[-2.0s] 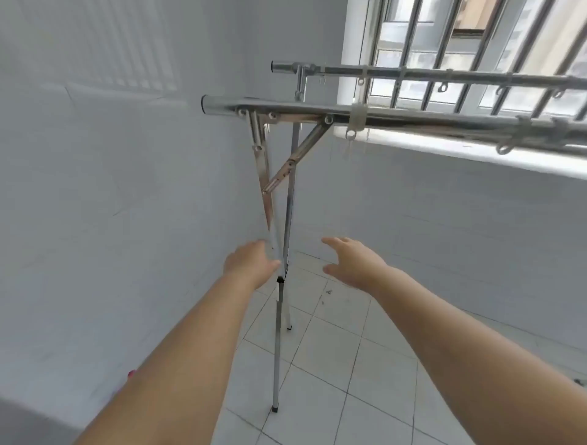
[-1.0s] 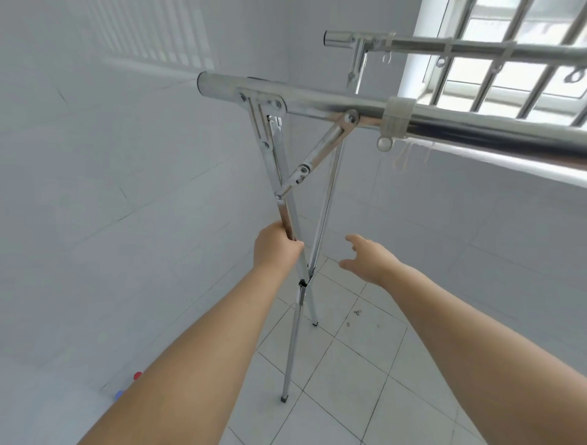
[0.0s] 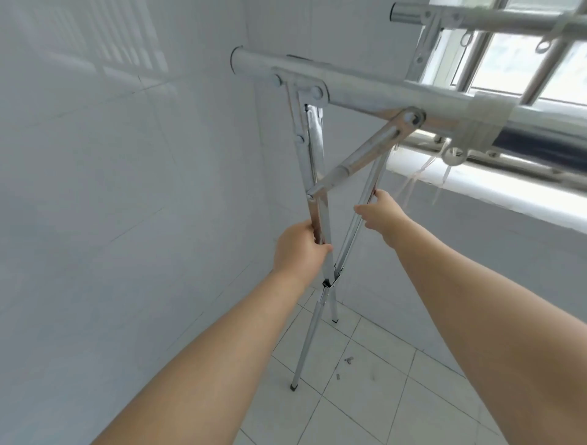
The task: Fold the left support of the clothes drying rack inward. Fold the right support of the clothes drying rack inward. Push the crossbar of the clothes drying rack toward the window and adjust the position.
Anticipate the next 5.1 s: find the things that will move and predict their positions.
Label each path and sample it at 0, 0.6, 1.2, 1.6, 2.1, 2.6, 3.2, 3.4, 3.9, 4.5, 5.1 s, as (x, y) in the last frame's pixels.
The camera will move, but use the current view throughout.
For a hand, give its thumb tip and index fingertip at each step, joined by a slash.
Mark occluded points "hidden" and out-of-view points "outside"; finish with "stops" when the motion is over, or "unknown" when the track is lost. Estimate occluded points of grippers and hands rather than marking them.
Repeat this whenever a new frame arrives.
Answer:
metal clothes drying rack: (422, 115) (424, 89) (499, 96) hidden hidden hidden hidden hidden hidden hidden hidden
left hand: (329, 246)/(320, 243) (338, 200)/(327, 196) (340, 231)/(329, 231) (423, 289)/(420, 271) outside unknown
right hand: (356, 208)/(365, 198) (358, 180)/(381, 163) (395, 200)/(416, 191) (483, 307)/(512, 304) outside unknown

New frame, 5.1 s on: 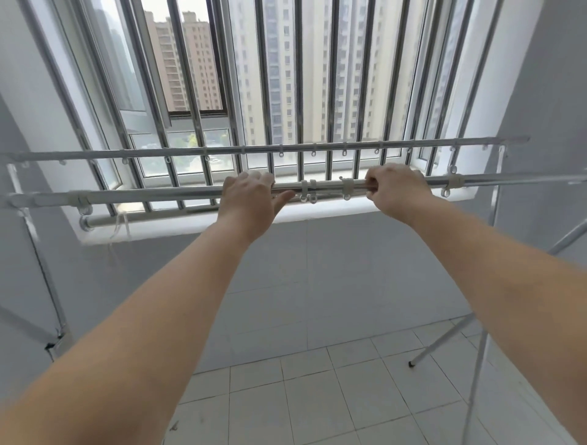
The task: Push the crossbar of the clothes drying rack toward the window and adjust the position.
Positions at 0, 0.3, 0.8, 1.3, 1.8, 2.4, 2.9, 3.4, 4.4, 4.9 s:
metal clothes drying rack: (316, 187) (317, 194) (316, 200) (316, 198) (321, 198) (326, 205) (330, 202) (298, 209) (304, 220) (304, 220)
left hand: (291, 189)/(269, 186) (290, 197)/(269, 190) (291, 202)/(272, 199) (291, 203)/(270, 198) (298, 202)/(276, 198) (304, 211)/(282, 210) (304, 209)/(288, 203) (279, 213)/(251, 215) (281, 228)/(249, 230) (284, 227)/(251, 229)
right hand: (373, 190)/(369, 188) (366, 192)/(373, 195) (365, 198)/(371, 202) (366, 197)/(371, 201) (371, 198)/(377, 202) (381, 203)/(385, 205) (377, 206)/(385, 206) (382, 206)/(390, 210) (379, 211)/(387, 219) (380, 211)/(387, 217)

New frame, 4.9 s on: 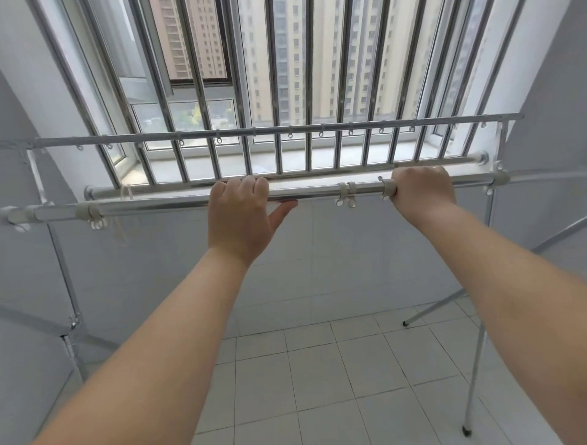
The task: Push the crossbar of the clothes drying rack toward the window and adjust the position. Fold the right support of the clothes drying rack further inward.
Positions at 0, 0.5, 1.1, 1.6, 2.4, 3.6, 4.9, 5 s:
metal clothes drying rack: (312, 193) (299, 191) (220, 196) (156, 192) (157, 183) (390, 176) (390, 176) (536, 186)
left hand: (291, 199)/(256, 200) (278, 198)/(259, 173) (57, 197)/(33, 185) (26, 214)/(7, 180) (39, 195)/(24, 166) (436, 216)/(443, 195) (531, 232)/(525, 217) (537, 233)/(531, 219)
right hand: (394, 183)/(402, 190) (396, 191)/(396, 177) (164, 220)/(172, 180) (157, 194)/(173, 189) (162, 180)/(165, 175) (539, 246)/(527, 220) (583, 215)/outside (580, 211)/outside

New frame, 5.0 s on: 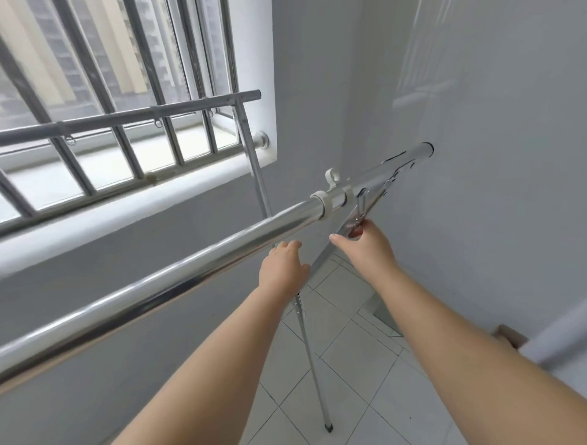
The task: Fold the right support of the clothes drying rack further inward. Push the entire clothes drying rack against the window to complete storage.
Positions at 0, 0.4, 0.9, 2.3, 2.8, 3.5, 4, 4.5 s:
metal clothes drying rack: (257, 237) (259, 212) (260, 186) (281, 175) (94, 204) (94, 204) (94, 204) outside
left hand: (305, 263)/(298, 240) (318, 255)/(314, 258) (326, 229)/(326, 234) (339, 204)/(336, 200) (314, 233)/(313, 226) (213, 301)/(215, 281) outside outside
right hand: (333, 234)/(344, 231) (333, 226)/(338, 227) (343, 199)/(347, 202) (357, 169)/(362, 171) (363, 185)/(366, 179) (285, 223)/(274, 220) (234, 236)/(219, 214) (63, 273)/(57, 223)

